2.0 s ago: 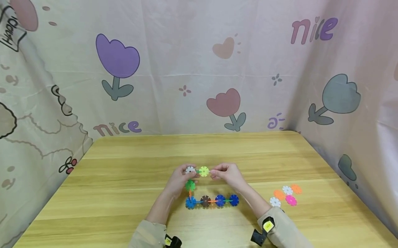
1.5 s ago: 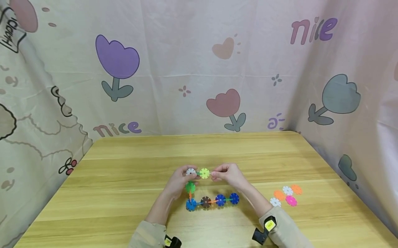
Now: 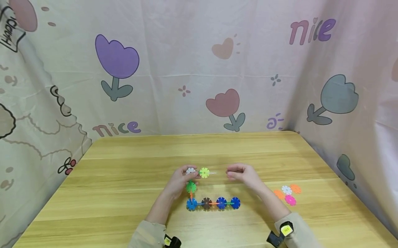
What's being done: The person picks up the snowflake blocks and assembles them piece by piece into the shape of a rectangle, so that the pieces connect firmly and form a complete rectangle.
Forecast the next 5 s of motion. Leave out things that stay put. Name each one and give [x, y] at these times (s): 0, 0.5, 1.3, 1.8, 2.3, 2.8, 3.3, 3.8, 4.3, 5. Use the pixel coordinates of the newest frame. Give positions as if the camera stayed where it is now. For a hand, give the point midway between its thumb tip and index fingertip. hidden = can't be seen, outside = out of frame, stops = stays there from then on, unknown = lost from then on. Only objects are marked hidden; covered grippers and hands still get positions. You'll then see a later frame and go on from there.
white snowflake block: [286, 189] [286, 189] [286, 189] [286, 189] [284, 188] [265, 170] [237, 168] [221, 168] [218, 170] [218, 170]
right hand: [225, 173] [260, 174] [284, 189] [284, 192] [284, 191] [262, 172] [234, 170] [218, 169] [215, 171] [214, 171]

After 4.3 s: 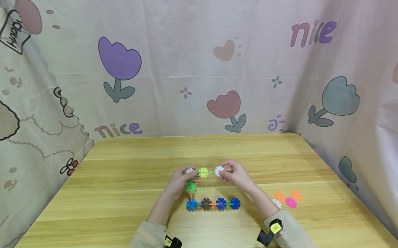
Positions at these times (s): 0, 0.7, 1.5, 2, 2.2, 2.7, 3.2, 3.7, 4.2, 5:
left hand: [192, 172] [193, 172] [193, 173] [193, 174] [193, 175] [195, 175] [200, 173] [201, 176] [200, 177] [198, 178]
right hand: [216, 172] [216, 172] [215, 174] [214, 174] [214, 174] [213, 174] [212, 173] [212, 173] [215, 172] [267, 182]

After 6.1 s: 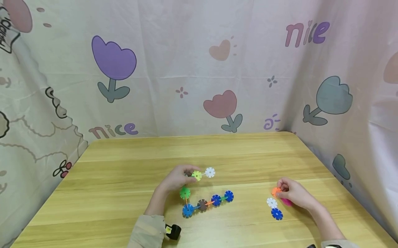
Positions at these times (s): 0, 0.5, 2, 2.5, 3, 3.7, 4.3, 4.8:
orange snowflake block: [276, 192] [255, 176] [219, 172] [218, 172] [217, 172] [219, 170] [212, 171] [211, 169]
right hand: [275, 194] [252, 176] [216, 173] [215, 172] [214, 173] [214, 170] [206, 171] [219, 167]

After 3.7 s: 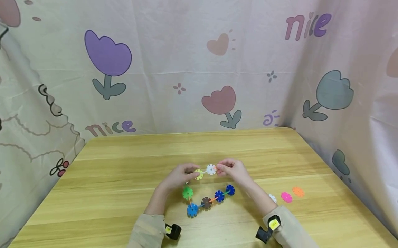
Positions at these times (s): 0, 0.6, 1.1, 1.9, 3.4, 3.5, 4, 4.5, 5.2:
white snowflake block: [205, 172] [198, 178] hidden hidden hidden hidden hidden hidden hidden
white snowflake block: [211, 169] [204, 173] stops
orange snowflake block: [218, 168] [210, 169] [209, 167] stops
white snowflake block: [272, 198] [272, 198] [272, 198] [272, 198] [266, 191] [263, 186] [245, 172] [230, 164] [212, 161]
right hand: [213, 168] [205, 169] [217, 164] [258, 174] [262, 192] [258, 188] [241, 173] [226, 165] [207, 160]

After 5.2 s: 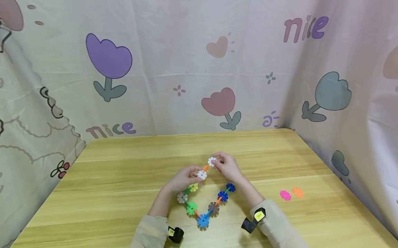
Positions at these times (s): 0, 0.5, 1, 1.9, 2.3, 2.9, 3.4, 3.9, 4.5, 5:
white snowflake block: [202, 175] [201, 176] [201, 175] [200, 175] [202, 178] [199, 182] [197, 181] stops
orange snowflake block: [206, 168] [206, 169] [206, 169] [204, 169] [205, 172] [202, 175] [199, 173] stops
white snowflake block: [212, 162] [211, 163] [211, 164] [209, 165] [208, 166] [203, 168] [201, 167] [198, 165] stops
left hand: [199, 177] [199, 176] [199, 176] [198, 176] [200, 176] [198, 171] [196, 170] stops
right hand: [207, 161] [207, 162] [207, 162] [205, 164] [204, 164] [202, 168] [215, 169] [242, 176] [268, 205] [270, 219]

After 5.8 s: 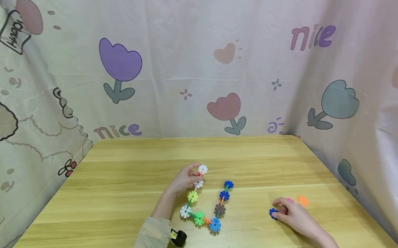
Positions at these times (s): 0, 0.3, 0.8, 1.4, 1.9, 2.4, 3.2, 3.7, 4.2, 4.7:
dark blue snowflake block: [274, 214] [274, 213] [277, 213] [256, 191] [226, 171] [213, 168] [212, 170] stops
right hand: [270, 214] [270, 216] [271, 217] [250, 191] [223, 170] [211, 169] [210, 172] [208, 172] stops

